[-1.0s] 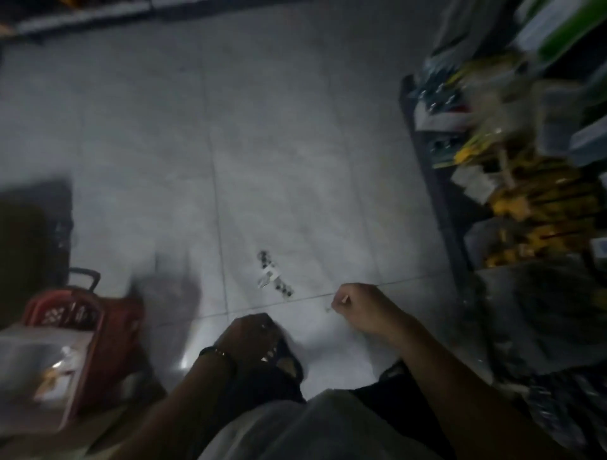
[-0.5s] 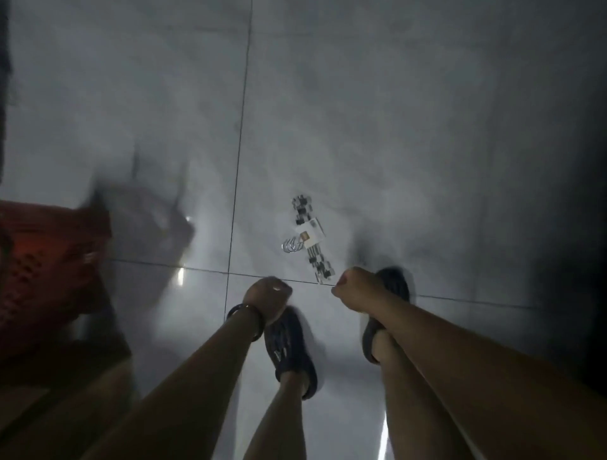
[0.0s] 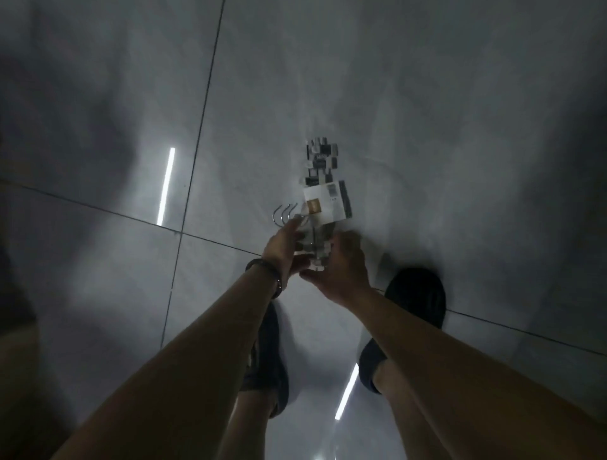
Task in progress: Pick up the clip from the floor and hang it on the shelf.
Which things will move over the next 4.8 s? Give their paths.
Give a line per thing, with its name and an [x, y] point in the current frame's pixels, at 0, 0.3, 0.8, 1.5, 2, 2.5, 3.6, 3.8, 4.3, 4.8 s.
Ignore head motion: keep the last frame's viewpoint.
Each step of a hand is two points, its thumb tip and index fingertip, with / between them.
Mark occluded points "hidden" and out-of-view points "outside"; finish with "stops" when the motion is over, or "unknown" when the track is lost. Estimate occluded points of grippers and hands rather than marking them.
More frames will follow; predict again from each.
bundle of metal clip hangers: [321, 203] [355, 205] hidden hidden hidden hidden hidden hidden hidden hidden
left hand: [306, 219]/[316, 238] [336, 246]/[345, 247] unknown
right hand: [295, 273]/[326, 242] [355, 269]/[358, 252] unknown

